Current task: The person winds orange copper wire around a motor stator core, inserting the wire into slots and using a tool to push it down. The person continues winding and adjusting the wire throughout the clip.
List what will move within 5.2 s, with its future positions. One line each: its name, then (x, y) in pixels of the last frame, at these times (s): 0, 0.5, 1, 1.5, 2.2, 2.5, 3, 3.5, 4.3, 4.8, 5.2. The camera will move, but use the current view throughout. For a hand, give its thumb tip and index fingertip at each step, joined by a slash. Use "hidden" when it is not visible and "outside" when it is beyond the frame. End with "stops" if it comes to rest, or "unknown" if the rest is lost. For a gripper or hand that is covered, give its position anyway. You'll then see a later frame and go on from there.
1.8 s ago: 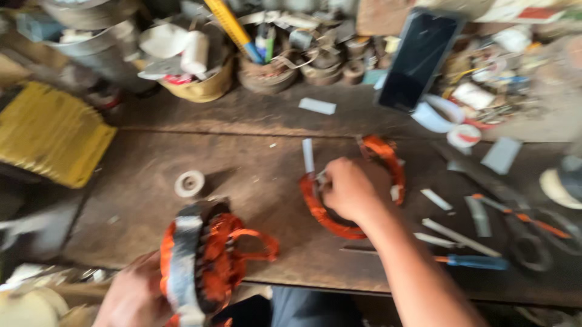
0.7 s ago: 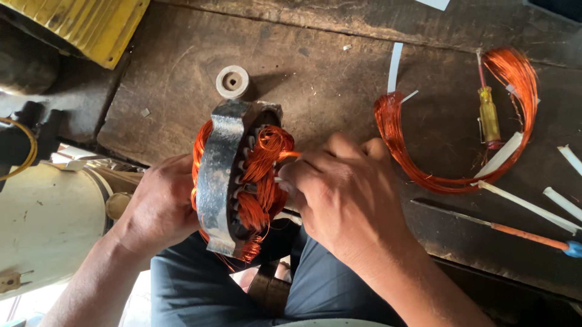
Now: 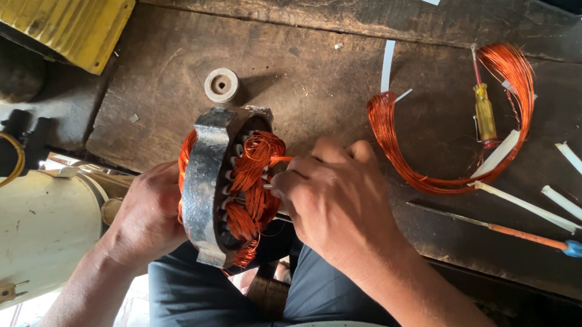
motor stator with copper windings: (227, 186) (228, 190) (227, 191) (227, 193) (224, 193) (223, 192) (223, 191) (224, 188) (224, 194) (223, 197) (220, 198)
small white insulation strip: (268, 186) (268, 186) (266, 182) (266, 185) (272, 176) (275, 170) (276, 188) (268, 188) stops
right hand: (290, 191)/(285, 188) (288, 190)/(279, 189) (276, 194)/(276, 183) (274, 192)/(275, 186) (277, 184)/(288, 177) (283, 178)/(285, 169) (283, 191)/(283, 183) (282, 197)/(279, 188) (279, 196)/(276, 184) (283, 196)/(278, 185) (286, 195)/(272, 184)

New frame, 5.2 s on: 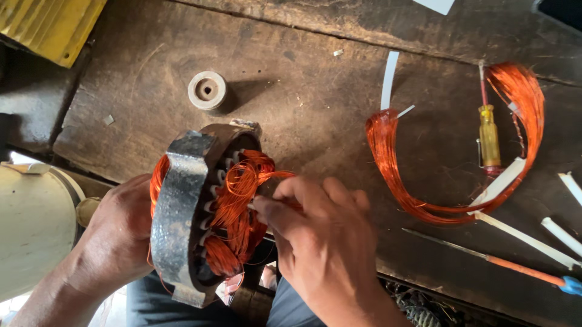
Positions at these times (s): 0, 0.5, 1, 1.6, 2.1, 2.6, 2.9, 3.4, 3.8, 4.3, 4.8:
motor stator with copper windings: (205, 213) (208, 215) (201, 214) (175, 213) (202, 207) (212, 194) (199, 183) (201, 176) (212, 205) (212, 189) (213, 177)
long screwdriver with blue handle and orange shaft: (514, 266) (514, 266) (514, 266) (514, 266) (514, 266) (514, 266) (514, 266) outside outside (402, 225) (401, 221)
long loop of orange copper wire: hidden hidden hidden hidden (241, 269) (243, 276) (233, 257) (231, 254) (187, 305) (187, 304) (192, 290)
left hand: (199, 234)/(197, 201) (197, 237)/(198, 203) (196, 242)/(193, 194) (132, 194)/(151, 195) (178, 157)/(203, 135) (191, 156)/(212, 139) (178, 135)/(193, 127) (186, 167)/(199, 141) (215, 216)/(212, 122) (219, 201)/(226, 142) (187, 133)/(220, 126)
right hand: (277, 215)/(261, 204) (292, 228)/(271, 211) (288, 238)/(265, 207) (279, 241)/(264, 208) (290, 249)/(277, 219) (290, 195)/(303, 179) (331, 256)/(339, 256) (520, 289)/(500, 259) (470, 308)/(451, 283) (316, 223)/(282, 195) (314, 214)/(287, 184)

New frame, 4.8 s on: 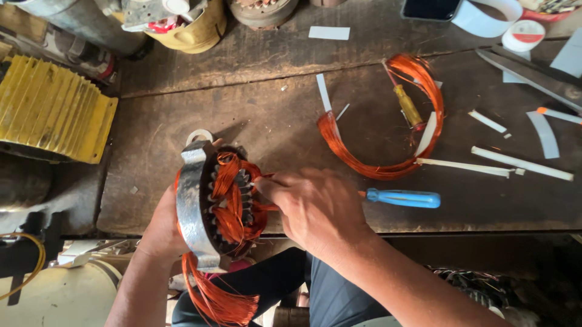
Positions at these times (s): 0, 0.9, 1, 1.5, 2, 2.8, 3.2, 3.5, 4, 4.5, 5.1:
long screwdriver with blue handle and orange shaft: (362, 193) (352, 154) (350, 154) (350, 164) (364, 163) (455, 193) stops
long loop of orange copper wire: (218, 300) (219, 299) (219, 300) (226, 298) (223, 298) (220, 299) (219, 294) (226, 297) (222, 286) (228, 289) (225, 295)
left hand: (192, 175)/(214, 167) (203, 171)/(220, 162) (194, 168)/(223, 161) (200, 180)/(219, 171) (229, 217)/(219, 168) (222, 211)/(221, 180) (203, 180)/(212, 167) (227, 205)/(220, 171) (230, 215)/(223, 170) (231, 214)/(215, 169) (229, 216)/(217, 170)
right hand: (288, 197)/(264, 182) (275, 183)/(254, 181) (272, 186)/(257, 184) (250, 189)/(275, 182) (257, 184)/(292, 178) (301, 214)/(302, 200) (263, 178)/(267, 174) (265, 195)/(261, 173) (265, 180)/(261, 180) (267, 189)/(269, 188) (273, 183)/(269, 179)

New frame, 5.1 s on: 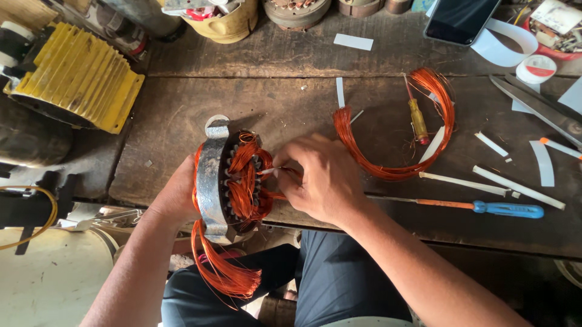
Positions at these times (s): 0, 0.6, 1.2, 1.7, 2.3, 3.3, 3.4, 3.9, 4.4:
motor stator with copper windings: (229, 183) (231, 181) (231, 180) (232, 171) (227, 171) (242, 162) (241, 162) (238, 168) (231, 171)
small white insulation strip: (266, 172) (255, 170) hidden hidden (271, 149) hidden hidden (248, 178) (252, 176)
long loop of orange copper wire: (225, 272) (223, 271) (222, 270) (187, 247) (188, 270) (199, 268) (198, 268) (195, 269) (189, 269)
left hand: (239, 200)/(233, 156) (237, 204)/(232, 158) (235, 198)/(236, 159) (231, 192)/(220, 154) (226, 189)/(235, 150) (228, 182)/(235, 154) (228, 180)/(236, 155) (230, 179)/(239, 150) (231, 185)/(240, 151)
right hand: (287, 173)/(283, 167) (272, 175)/(269, 172) (267, 178)/(264, 174) (267, 169)/(267, 164) (273, 163)/(263, 134) (259, 181)/(254, 170) (258, 181)/(251, 170) (261, 184)/(254, 172) (266, 185)/(258, 175)

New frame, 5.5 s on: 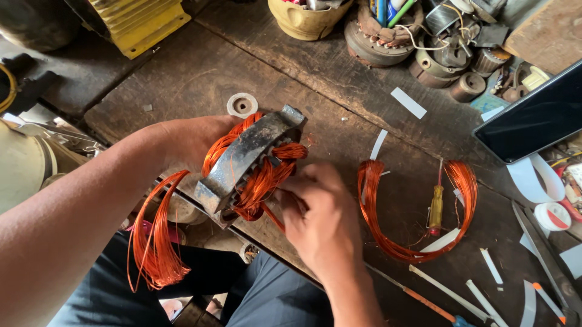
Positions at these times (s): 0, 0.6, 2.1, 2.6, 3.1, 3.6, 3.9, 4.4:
motor stator with copper windings: (253, 165) (247, 162) (319, 174) (302, 174) (284, 192) (274, 182) (270, 175) (263, 174)
long loop of orange copper wire: (156, 245) (164, 248) (236, 241) (229, 242) (198, 247) (211, 259) (209, 255) (223, 254)
left hand: (245, 182)/(274, 142) (240, 175)/(264, 139) (230, 172)/(255, 140) (218, 174)/(246, 143) (230, 186)/(248, 145) (209, 283)/(173, 244) (230, 283)/(171, 239) (266, 301)/(198, 232)
right hand: (283, 194)/(281, 187) (291, 194)/(282, 187) (346, 193)/(348, 150) (354, 196)/(357, 157) (305, 187)/(301, 152) (283, 183)/(294, 148) (286, 182)/(300, 141) (293, 184)/(304, 144)

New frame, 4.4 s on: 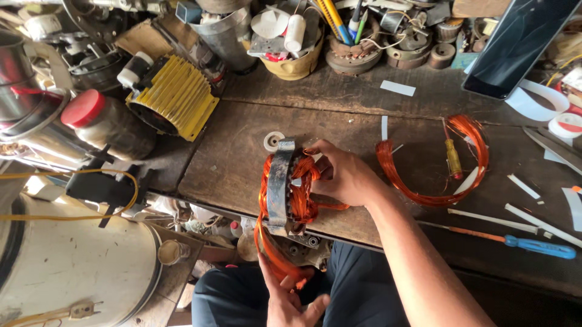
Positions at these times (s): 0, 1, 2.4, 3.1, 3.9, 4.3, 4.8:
motor stator with copper windings: (286, 188) (288, 200) (297, 206) (297, 200) (303, 200) (296, 199) (298, 197)
long loop of orange copper wire: (280, 262) (192, 179) (179, 185) (177, 188) (157, 196) (168, 183) (233, 204)
left hand: (326, 290)/(256, 250) (147, 169)/(140, 148) (133, 158)/(133, 148) (133, 178)/(134, 168) (116, 179)/(113, 167) (123, 173)/(119, 162) (238, 219)/(221, 192)
right hand: (311, 187)/(310, 155) (315, 194)/(307, 151) (318, 189)/(293, 162) (325, 194)/(298, 157) (322, 193)/(298, 160) (325, 193)/(301, 157) (327, 190)/(307, 155)

